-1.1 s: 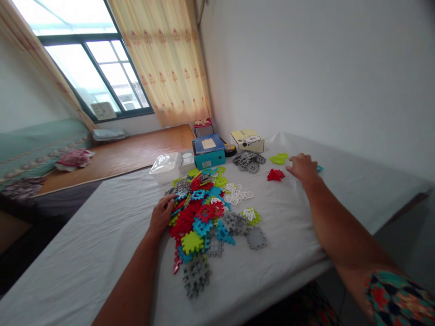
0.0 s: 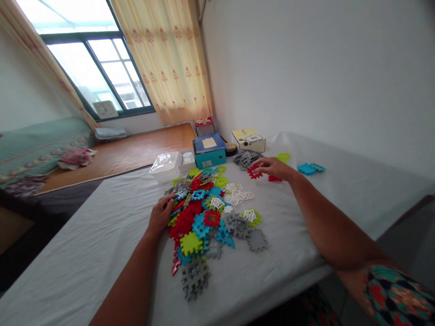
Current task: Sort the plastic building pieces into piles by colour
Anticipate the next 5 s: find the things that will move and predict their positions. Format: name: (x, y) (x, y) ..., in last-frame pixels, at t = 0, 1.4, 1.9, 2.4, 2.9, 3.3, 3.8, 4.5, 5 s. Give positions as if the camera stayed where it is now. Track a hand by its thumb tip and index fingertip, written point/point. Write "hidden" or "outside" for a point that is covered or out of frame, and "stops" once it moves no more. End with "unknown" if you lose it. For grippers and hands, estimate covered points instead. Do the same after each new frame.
red square frame tile: (255, 172) (279, 181) (279, 181) hidden hidden hidden hidden hidden hidden
red square window tile: (212, 218) (268, 179) stops
lime green frame tile: hidden hidden hidden hidden hidden (233, 194) (238, 196) (233, 196) (260, 160)
right hand: (256, 173)/(253, 170) (263, 171)/(261, 172) (238, 202)/(232, 192) (234, 196)/(231, 194) (235, 198)/(234, 198) (233, 202)/(230, 192) (238, 203)/(233, 191) (235, 193)/(232, 192) (263, 160)/(266, 160)

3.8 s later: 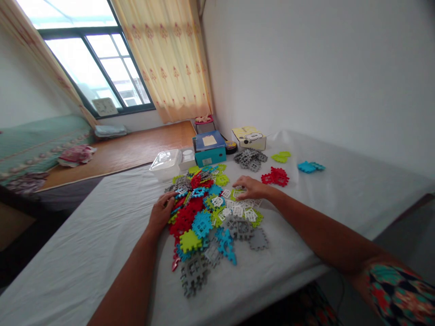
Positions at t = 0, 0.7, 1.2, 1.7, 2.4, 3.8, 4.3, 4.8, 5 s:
lime green frame tile: (238, 194) (233, 194) (260, 158) (267, 157) (278, 156) hidden hidden hidden hidden
lime green toothed tile: hidden (218, 202) (218, 202) (218, 202) hidden (280, 155) (279, 156) hidden hidden
lime green toothed tile: hidden hidden hidden hidden (220, 213) (220, 213) (220, 212) (235, 174) (269, 156)
right hand: (237, 200)/(233, 189) (235, 191)/(232, 190) (263, 158)/(266, 158) unknown

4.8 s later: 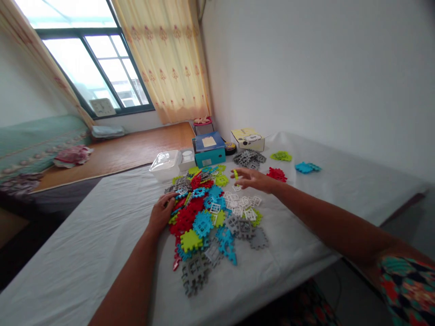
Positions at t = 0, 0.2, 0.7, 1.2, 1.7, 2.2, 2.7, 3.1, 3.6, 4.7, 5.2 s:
lime green toothed tile: (235, 174) (268, 157) (280, 155) hidden hidden hidden hidden hidden hidden hidden hidden
lime green square frame tile: (253, 217) (253, 217) (253, 217) (249, 213) (249, 209) (252, 207) (254, 194) (280, 153) (278, 153) (278, 153) hidden
white window insert: (250, 215) (250, 215) (250, 215) (245, 212) (248, 216) (251, 219) (255, 223) stops
lime green square tile: (218, 218) (218, 218) (218, 218) (218, 218) (218, 218) (218, 218) (218, 218) (218, 218) (218, 218) (211, 210) (261, 158)
right hand: (237, 183)/(231, 173) (263, 164)/(263, 155) (258, 182)/(257, 177) (251, 223)/(242, 205) (249, 203)/(245, 199) (254, 222)/(246, 206) (253, 190)/(250, 187) (284, 150)/(283, 150) unknown

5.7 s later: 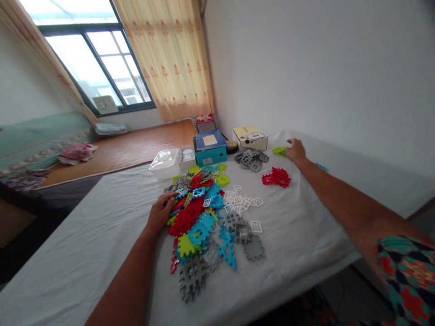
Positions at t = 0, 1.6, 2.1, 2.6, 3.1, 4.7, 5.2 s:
lime green toothed tile: (211, 213) (292, 150) (286, 153) hidden hidden hidden hidden
blue square tile: hidden (215, 202) (213, 216) (223, 197) (311, 165) stops
blue toothed tile: hidden hidden hidden hidden (215, 200) hidden (329, 153)

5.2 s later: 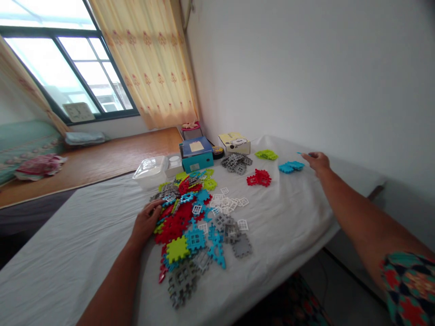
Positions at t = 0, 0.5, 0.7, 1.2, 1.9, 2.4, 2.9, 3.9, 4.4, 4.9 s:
blue toothed tile: (302, 154) (299, 162) (297, 168) (297, 168) hidden hidden hidden hidden hidden hidden
blue toothed tile: (203, 196) (203, 196) (203, 196) (205, 195) (248, 181) (289, 168) (289, 168) hidden hidden hidden

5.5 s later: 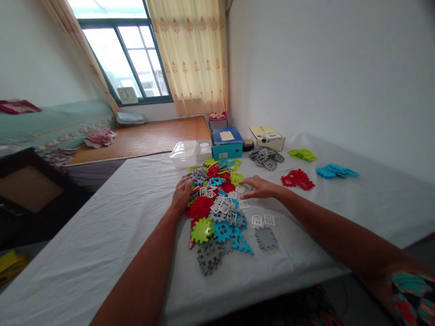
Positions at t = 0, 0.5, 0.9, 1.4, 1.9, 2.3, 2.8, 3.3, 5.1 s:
lime green solid square tile: (202, 231) (202, 231) (202, 231) (214, 230) (223, 217) hidden hidden hidden hidden
blue triangle tile: (241, 244) (241, 244) (241, 244) (246, 235) (250, 229) (233, 213) stops
blue triangle tile: hidden hidden hidden hidden hidden hidden (235, 187) (240, 188) (271, 160)
left hand: (190, 180)/(196, 180) (195, 182)/(201, 182) (185, 178)/(191, 174) (198, 186)/(198, 180) (193, 181)/(196, 178) (188, 179)/(193, 177) (183, 179)/(190, 178) (192, 182)/(195, 178) unknown
right hand: (243, 199)/(239, 185) (222, 193)/(217, 182) (198, 200)/(193, 192) (223, 237)/(212, 230) (269, 248)/(252, 207) (232, 193)/(228, 177) (210, 222)/(201, 217) (241, 179)/(238, 177) (280, 160)/(278, 158)

